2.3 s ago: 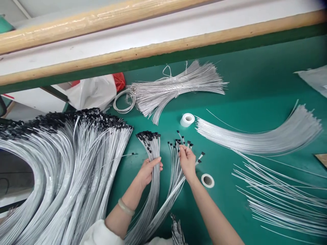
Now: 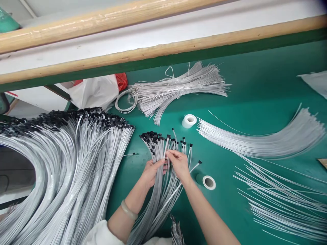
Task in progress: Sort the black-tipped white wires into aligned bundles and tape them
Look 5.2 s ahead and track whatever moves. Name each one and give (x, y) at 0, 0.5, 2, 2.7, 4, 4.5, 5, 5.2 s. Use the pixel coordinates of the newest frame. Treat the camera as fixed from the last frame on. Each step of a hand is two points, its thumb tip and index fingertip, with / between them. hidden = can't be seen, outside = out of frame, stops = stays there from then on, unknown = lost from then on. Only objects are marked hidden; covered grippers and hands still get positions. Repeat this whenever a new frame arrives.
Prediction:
right hand: (167, 151)/(167, 152) (172, 150)/(168, 152) (164, 148)/(166, 151) (166, 148)/(170, 151) (165, 147)/(164, 151) (173, 149)/(179, 142) (163, 148)/(162, 149) (165, 147)/(163, 149)

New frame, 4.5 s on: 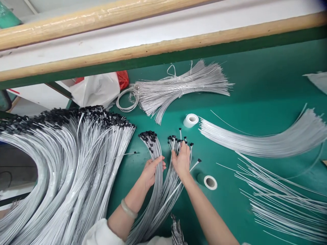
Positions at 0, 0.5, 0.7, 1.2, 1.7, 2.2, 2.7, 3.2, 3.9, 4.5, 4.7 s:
right hand: (174, 148)/(180, 141) (164, 147)/(163, 148) (166, 146)/(164, 149) (174, 149)/(174, 146) (163, 149)/(164, 152) (170, 148)/(167, 152) (164, 147)/(162, 148) (166, 147)/(166, 147) (169, 150)/(172, 143) (163, 151)/(162, 153) (163, 151)/(162, 153)

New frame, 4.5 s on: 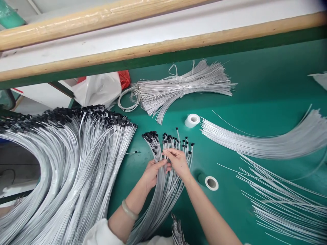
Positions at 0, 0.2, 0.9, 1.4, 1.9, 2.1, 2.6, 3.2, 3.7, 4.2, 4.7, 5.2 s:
right hand: (164, 150)/(163, 153) (164, 150)/(163, 153) (161, 150)/(161, 149) (164, 149)/(164, 150) (173, 147)/(170, 151) (174, 150)/(175, 146) (165, 148)/(166, 149) (170, 147)/(169, 148) (167, 150)/(167, 145) (166, 148)/(165, 148) (175, 150)/(175, 148) (161, 151)/(161, 153)

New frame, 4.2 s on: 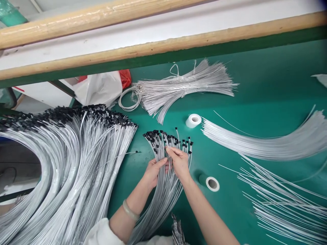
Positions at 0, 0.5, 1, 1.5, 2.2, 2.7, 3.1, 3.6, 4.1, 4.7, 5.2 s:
left hand: (168, 157)/(167, 159) (165, 154)/(163, 159) (167, 156)/(166, 157) (165, 155)/(164, 155) (165, 156)/(165, 157) (165, 156)/(165, 159) (166, 156)/(167, 161) (165, 154)/(161, 158) (166, 155)/(166, 160) (161, 153)/(161, 155) (164, 156)/(164, 152)
right hand: (167, 148)/(166, 148) (176, 151)/(176, 148) (162, 151)/(162, 153) (167, 149)/(165, 150) (162, 150)/(162, 155) (170, 147)/(170, 154) (171, 147)/(171, 154) (173, 150)/(179, 141) (162, 150)/(162, 152) (174, 150)/(172, 151) (161, 148)/(159, 153)

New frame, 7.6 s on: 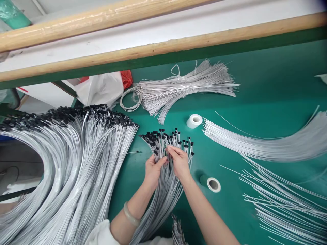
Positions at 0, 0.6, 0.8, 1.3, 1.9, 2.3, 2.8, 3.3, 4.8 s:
right hand: (167, 148)/(167, 146) (171, 145)/(170, 146) (170, 145)/(168, 146) (175, 147)/(173, 146) (166, 147)/(164, 146) (166, 148)/(169, 150) (170, 146)/(171, 149) (164, 147)/(164, 146) (168, 147)/(166, 150)

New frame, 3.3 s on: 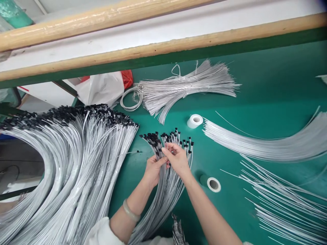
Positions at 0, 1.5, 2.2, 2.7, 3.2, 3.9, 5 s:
right hand: (165, 147)/(165, 146) (169, 147)/(167, 150) (174, 148)/(175, 141) (164, 152)/(163, 150) (169, 148)/(168, 150) (174, 148)/(177, 143) (175, 145)/(174, 148)

